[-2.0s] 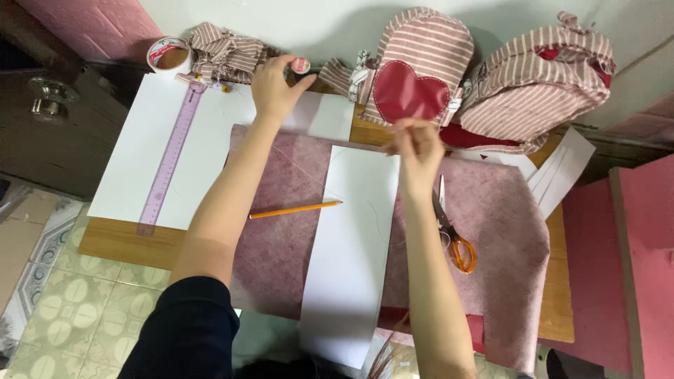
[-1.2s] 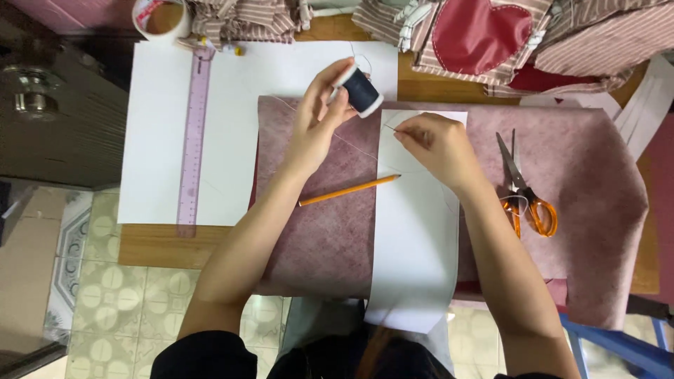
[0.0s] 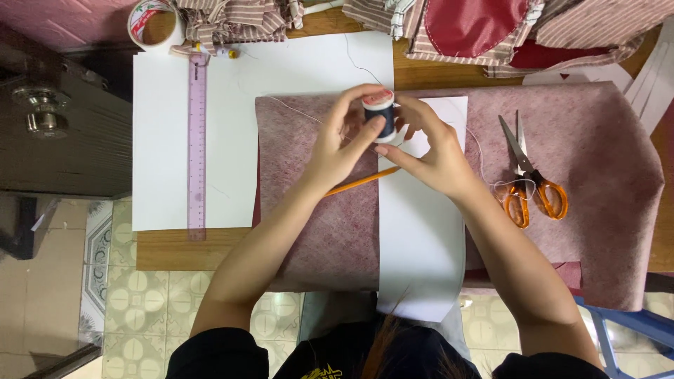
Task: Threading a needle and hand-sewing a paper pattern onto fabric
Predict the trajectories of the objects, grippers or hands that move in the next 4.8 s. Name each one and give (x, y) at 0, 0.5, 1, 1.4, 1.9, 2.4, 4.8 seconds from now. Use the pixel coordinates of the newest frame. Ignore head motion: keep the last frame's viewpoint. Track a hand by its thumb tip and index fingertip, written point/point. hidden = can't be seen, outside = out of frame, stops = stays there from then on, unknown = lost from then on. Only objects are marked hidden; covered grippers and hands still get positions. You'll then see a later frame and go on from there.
spool of dark thread: (380, 116) (393, 126) (421, 130) (435, 148) (501, 131) (617, 102) hidden
left hand: (383, 124)/(379, 85) (401, 142)/(396, 108) (387, 137)/(391, 94) (381, 123)/(381, 75) (307, 77)/(303, 38) (238, 61)/(235, 28) (312, 77)/(310, 60)
right hand: (381, 147)/(394, 96) (390, 148)/(397, 106) (406, 153)/(429, 114) (417, 173)/(445, 129) (478, 149)/(518, 114) (594, 99)/(629, 76) unknown

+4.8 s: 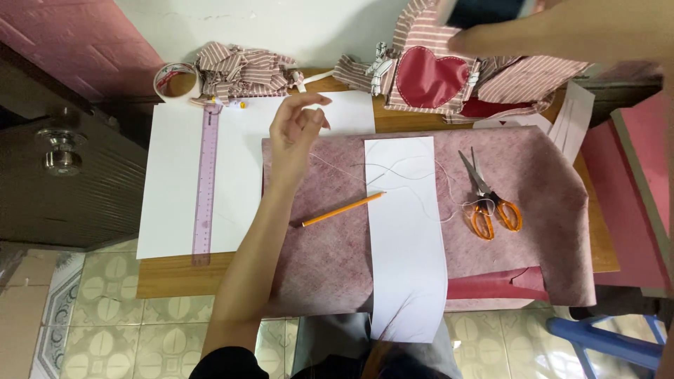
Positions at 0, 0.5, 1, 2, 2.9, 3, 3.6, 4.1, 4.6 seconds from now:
spool of dark thread: hidden (406, 63) (333, 38) (361, 103) (370, 123) (372, 130) (354, 93) (396, 134) (360, 94)
left hand: (321, 113)/(319, 101) (387, 94)/(375, 35) (319, 64)/(309, 24) (350, 88)/(359, 68) (369, 113)/(376, 90) (371, 117)/(382, 100) (345, 87)/(345, 70) (378, 145)/(393, 112) (341, 111)/(334, 64)

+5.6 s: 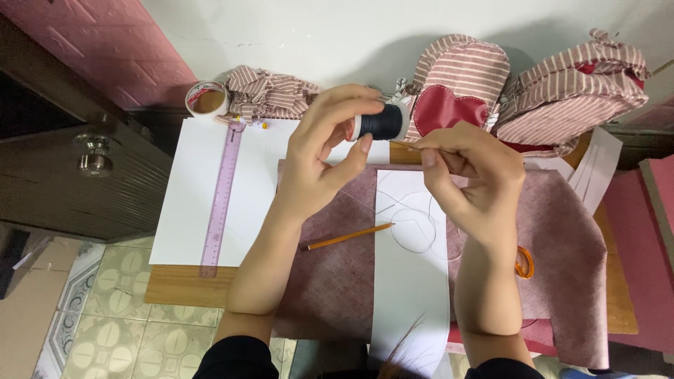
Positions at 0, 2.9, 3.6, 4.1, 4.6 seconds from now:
spool of dark thread: (379, 122) (205, 38) (387, 154) (390, 161) (371, 154)
left hand: (367, 134)/(375, 111) (212, 61)/(202, 40) (364, 182)/(374, 167) (378, 183)/(385, 125) (357, 175)/(361, 120)

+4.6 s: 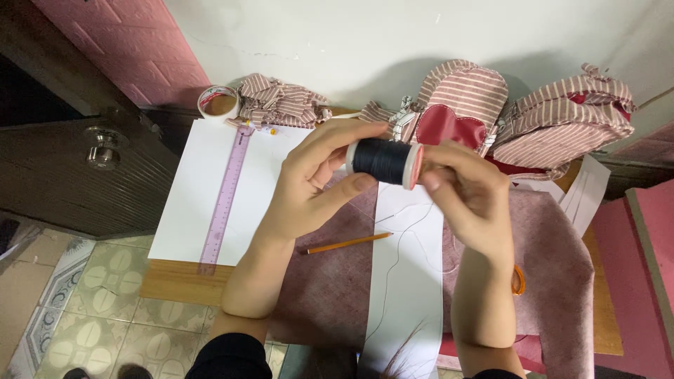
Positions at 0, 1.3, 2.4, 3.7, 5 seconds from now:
spool of dark thread: (384, 161) (385, 134) (410, 171) (415, 182) (417, 190)
left hand: (372, 178)/(379, 129) (372, 149)/(378, 113) (406, 190)/(414, 149) (407, 200)/(420, 164) (390, 196)/(415, 191)
right hand: (424, 174)/(415, 158) (398, 179)/(385, 171) (442, 165)/(425, 164) (463, 165)/(447, 163) (454, 160)/(439, 158)

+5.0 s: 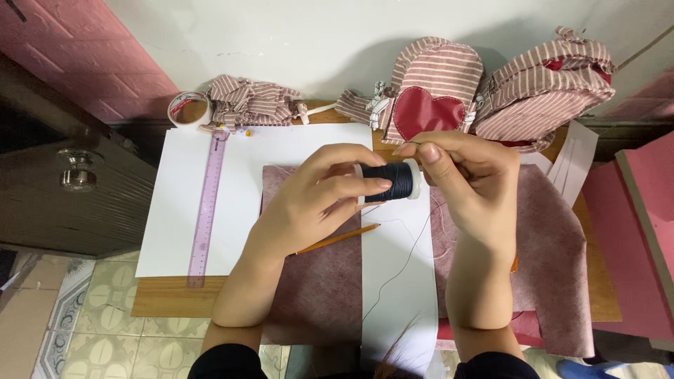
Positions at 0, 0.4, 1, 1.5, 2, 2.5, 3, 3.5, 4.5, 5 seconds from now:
spool of dark thread: (388, 181) (395, 190) (399, 201) (375, 184) (337, 143) (345, 127) (343, 125) (367, 144) (361, 149) (338, 140)
left hand: (363, 190)/(383, 184) (367, 197)/(389, 193) (380, 216)/(390, 208) (365, 199)/(363, 188) (343, 171)/(319, 140) (350, 149)/(332, 123) (347, 147)/(330, 121) (366, 164)/(357, 132) (364, 156)/(350, 144) (337, 139)/(323, 137)
right hand: (422, 146)/(407, 145) (429, 136)/(412, 138) (413, 143)/(399, 145) (387, 155)/(378, 156) (376, 161)/(364, 166) (395, 166)/(381, 153) (417, 158)/(406, 152) (426, 150)/(413, 144) (428, 166)/(414, 158) (437, 191)/(423, 184)

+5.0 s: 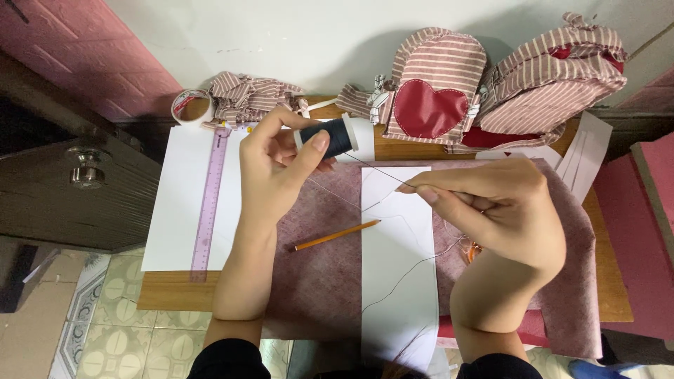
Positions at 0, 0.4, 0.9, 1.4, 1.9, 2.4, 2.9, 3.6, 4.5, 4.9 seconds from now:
spool of dark thread: (326, 139) (311, 137) (318, 137) (367, 169) (373, 202) (380, 217) (375, 215) (374, 232) (369, 241) (340, 195)
left hand: (325, 138)/(312, 137) (306, 128)/(295, 132) (317, 133)/(303, 133) (367, 188)/(354, 164) (369, 227)/(368, 188) (365, 226)/(373, 215) (363, 225)/(365, 219) (358, 242)/(368, 243) (365, 267)/(369, 228) (340, 214)/(322, 215)
right hand: (424, 191)/(411, 184) (432, 198)/(416, 196) (412, 225)/(394, 215) (425, 169)/(409, 159) (408, 179)/(395, 174) (403, 181)/(389, 182) (403, 182)/(392, 183) (402, 188)/(393, 193) (399, 199)/(384, 205) (376, 191)/(365, 185)

